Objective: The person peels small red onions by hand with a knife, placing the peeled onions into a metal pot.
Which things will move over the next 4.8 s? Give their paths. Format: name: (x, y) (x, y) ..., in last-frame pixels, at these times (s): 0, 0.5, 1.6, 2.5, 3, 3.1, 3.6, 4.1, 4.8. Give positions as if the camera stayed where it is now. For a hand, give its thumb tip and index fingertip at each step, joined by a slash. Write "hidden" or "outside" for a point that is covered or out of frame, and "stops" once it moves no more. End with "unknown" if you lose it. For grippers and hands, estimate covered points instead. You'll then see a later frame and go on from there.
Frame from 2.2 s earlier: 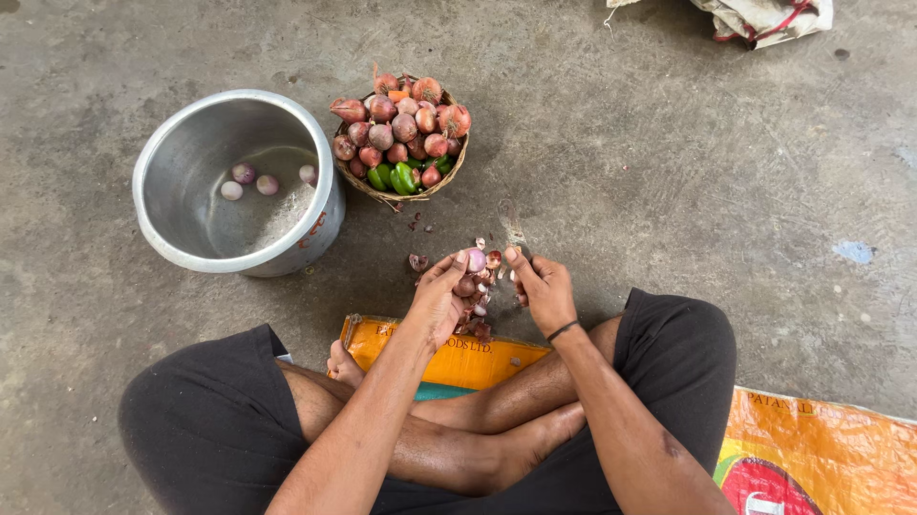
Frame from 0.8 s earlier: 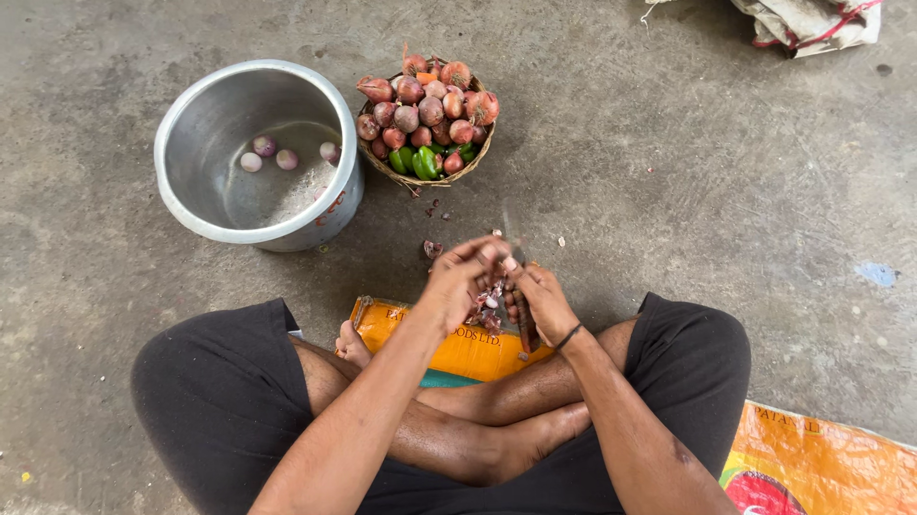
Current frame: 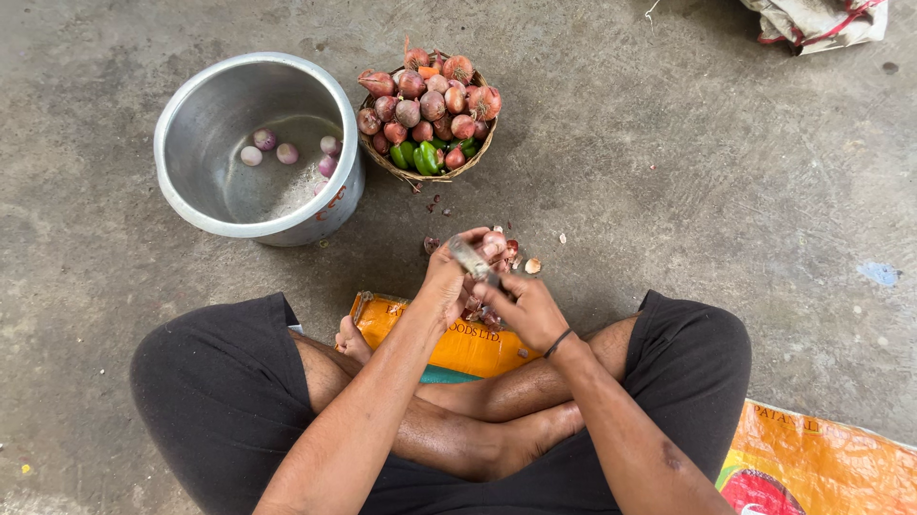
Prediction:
kitchen knife: (483, 272) (508, 247) (510, 260) (507, 245) (520, 234) (517, 238) (519, 249) (529, 241) (544, 241)
left hand: (492, 247)/(490, 231) (482, 239)/(485, 224) (498, 256)/(502, 237) (497, 254)/(493, 233) (497, 256)/(499, 240) (497, 254)/(498, 238) (504, 274)/(506, 251) (504, 266)/(508, 243) (496, 258)/(508, 241)
right hand: (483, 291)/(485, 291) (509, 268)/(518, 281) (507, 264)/(515, 294) (524, 274)/(528, 275) (531, 263)/(531, 270) (524, 257)/(531, 266) (516, 266)/(518, 260) (515, 264)/(517, 258) (525, 260)/(529, 262)

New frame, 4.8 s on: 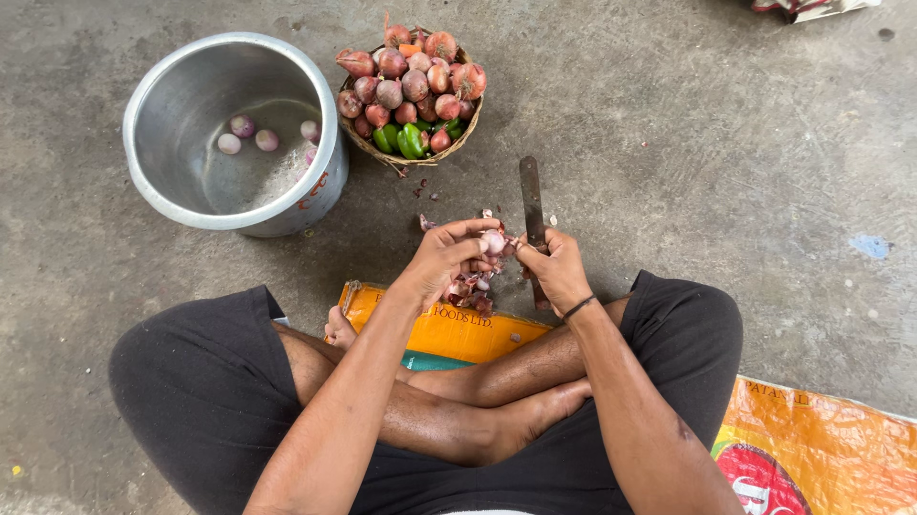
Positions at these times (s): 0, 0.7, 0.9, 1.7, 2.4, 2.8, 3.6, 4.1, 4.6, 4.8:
kitchen knife: (534, 226) (507, 234) (523, 223) (540, 221) (499, 233) (497, 231) (524, 224) (539, 226) (561, 299) (572, 287)
small red onion: (491, 242) (483, 232) (483, 233) (497, 245) (479, 234) (482, 236) (494, 247) (493, 238) (508, 322) (506, 309)
left hand: (485, 245)/(497, 228) (482, 233)/(479, 223) (484, 236)/(479, 223) (494, 242)/(502, 230) (487, 244)/(485, 220) (492, 247)/(487, 224) (497, 262)/(501, 234) (493, 243)/(499, 228) (504, 318)/(513, 303) (500, 311)/(512, 303)
right hand: (516, 246)/(519, 248) (515, 248)/(519, 248) (513, 243)/(511, 240) (520, 239)/(525, 243) (516, 257)/(516, 247) (515, 255)/(514, 248) (510, 245)/(512, 248) (526, 233)/(519, 230) (532, 317)/(535, 307) (548, 301)/(552, 299)

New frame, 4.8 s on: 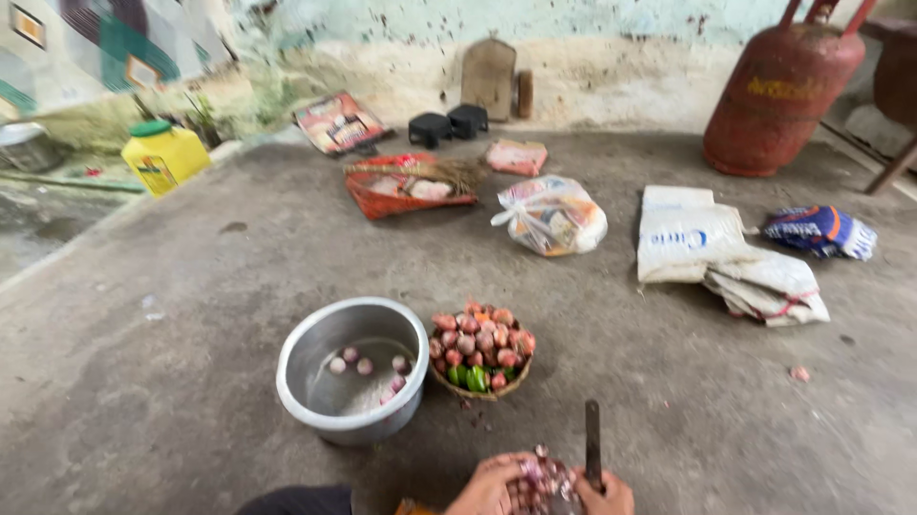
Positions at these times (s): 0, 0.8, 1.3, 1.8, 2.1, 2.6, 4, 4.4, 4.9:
kitchen knife: (593, 455) (537, 383) (538, 378) (534, 384) (540, 397) (544, 384) (517, 400) (551, 405) (536, 406)
small red onion: (530, 466) (519, 386) (524, 385) (519, 387) (518, 388) (526, 388) (523, 380) (506, 369) (381, 281)
left hand: (525, 468)/(536, 461) (515, 390)/(521, 373) (511, 385)/(526, 371) (512, 387)/(520, 376) (512, 387)/(518, 381) (516, 391)/(523, 377) (512, 387)/(519, 368) (500, 372)/(501, 358) (404, 289)/(362, 269)
right hand: (570, 468)/(574, 468) (535, 396)/(535, 414) (527, 395)/(529, 394) (528, 395)/(534, 401) (530, 394)/(533, 411) (538, 386)/(544, 417) (519, 409)/(525, 423) (527, 408)/(536, 410) (532, 426)/(543, 435)

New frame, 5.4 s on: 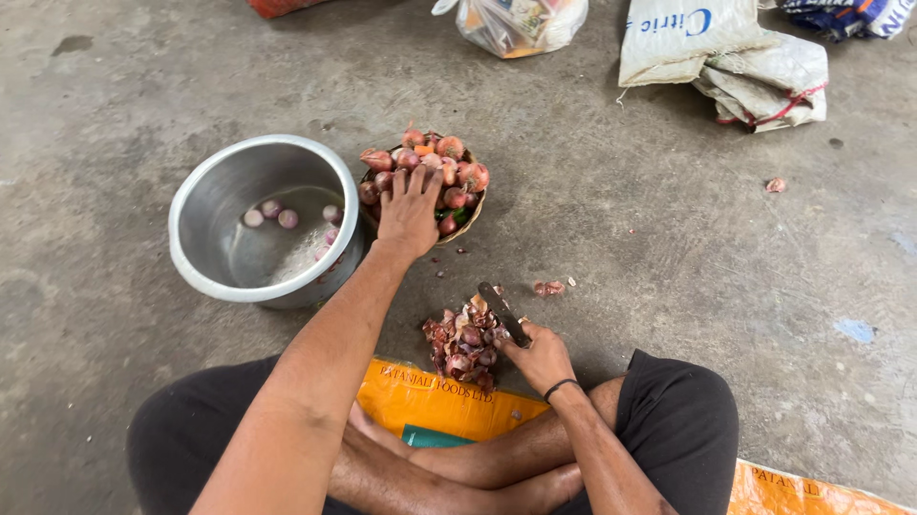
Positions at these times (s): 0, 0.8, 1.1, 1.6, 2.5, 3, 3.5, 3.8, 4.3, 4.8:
kitchen knife: (504, 315) (510, 341) (510, 341) (510, 341) (510, 341) (510, 341) (511, 332) (514, 321) (495, 311) (496, 308)
round red onion: (430, 164) (395, 210) (383, 229) (391, 260) (398, 262) (402, 262) (441, 286) (460, 304) (469, 307) (476, 321)
dusky red onion: (394, 206) (405, 238) (399, 256) (404, 285) (409, 287) (414, 286) (436, 318) (447, 334) (449, 333) (453, 328)
left hand: (433, 221)/(437, 171) (412, 215)/(392, 195) (397, 224)/(379, 215) (405, 251)/(386, 243) (413, 257)/(398, 248) (419, 255)/(405, 246) (438, 270)/(451, 281) (459, 296)/(467, 287) (472, 307)/(474, 284) (481, 321)/(481, 295)
right hand: (501, 341)/(507, 336) (656, 417)/(698, 380) outside/(701, 472) (644, 418)/(673, 386) (656, 374)/(667, 359) (688, 355)/(685, 342) (505, 356)/(526, 337) (502, 345)/(515, 327) (497, 335)/(499, 351) (495, 331)/(494, 351)

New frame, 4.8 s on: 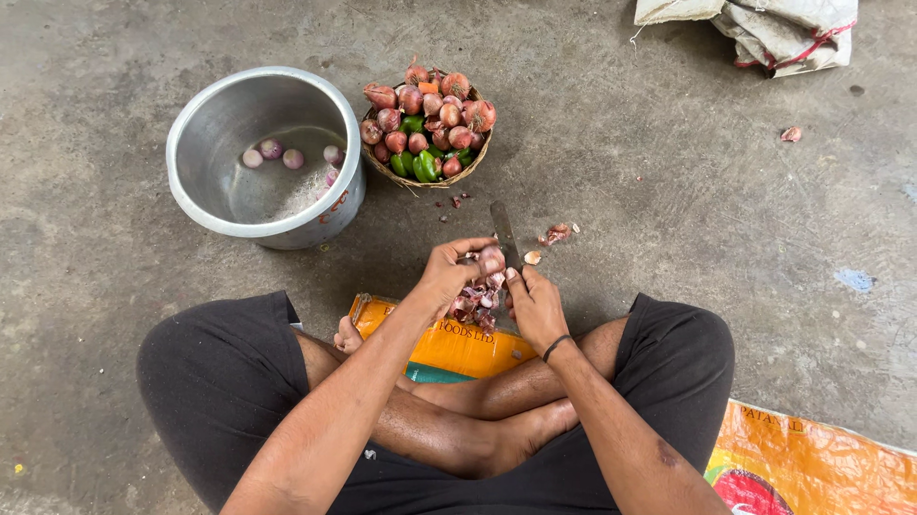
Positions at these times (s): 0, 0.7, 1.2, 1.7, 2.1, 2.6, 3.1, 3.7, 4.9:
round red onion: (491, 260) (499, 268) (496, 262) (494, 254) (480, 249) (479, 247) (497, 259) (495, 257) (489, 255)
left hand: (494, 263)/(495, 239) (501, 274)/(508, 252) (501, 273)/(503, 247) (486, 257)/(495, 244) (481, 247)/(484, 238) (480, 249)/(484, 235) (491, 268)/(502, 245) (488, 261)/(496, 245) (472, 249)/(492, 236)

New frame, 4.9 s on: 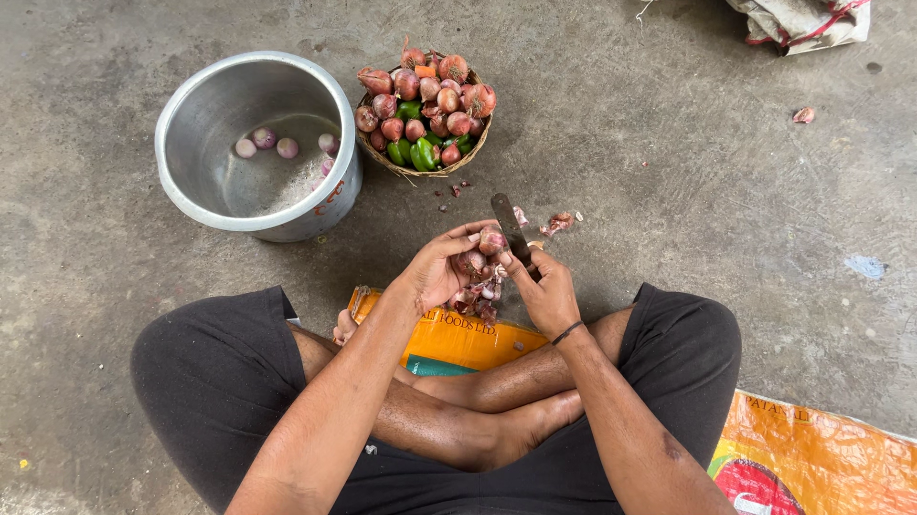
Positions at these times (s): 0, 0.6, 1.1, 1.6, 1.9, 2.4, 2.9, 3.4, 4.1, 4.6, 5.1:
kitchen knife: (514, 237) (516, 236) (509, 256) (519, 249) (523, 246) (531, 240) (512, 257) (514, 268) (514, 244) (512, 250) (518, 252)
round red onion: (491, 242) (497, 247) (497, 266) (502, 258) (505, 256) (516, 260) (507, 261) (507, 249) (504, 254) (504, 253) (493, 246)
left hand: (474, 236)/(494, 222) (482, 242)/(501, 231) (484, 255)/(493, 256) (488, 253)/(501, 247) (493, 264)/(507, 241) (501, 268)/(517, 247) (501, 260)/(507, 241) (497, 266)/(505, 232) (496, 255)/(504, 243) (497, 255)/(503, 243) (497, 256)/(498, 239)
right hand: (503, 258)/(514, 276) (501, 259)/(507, 262) (499, 280)/(521, 277) (505, 276)/(508, 262) (503, 276)/(512, 261) (506, 275)/(517, 270) (512, 263)/(512, 285) (506, 274)/(524, 264) (514, 264)/(512, 286) (515, 259)/(513, 292) (510, 257)/(511, 292)

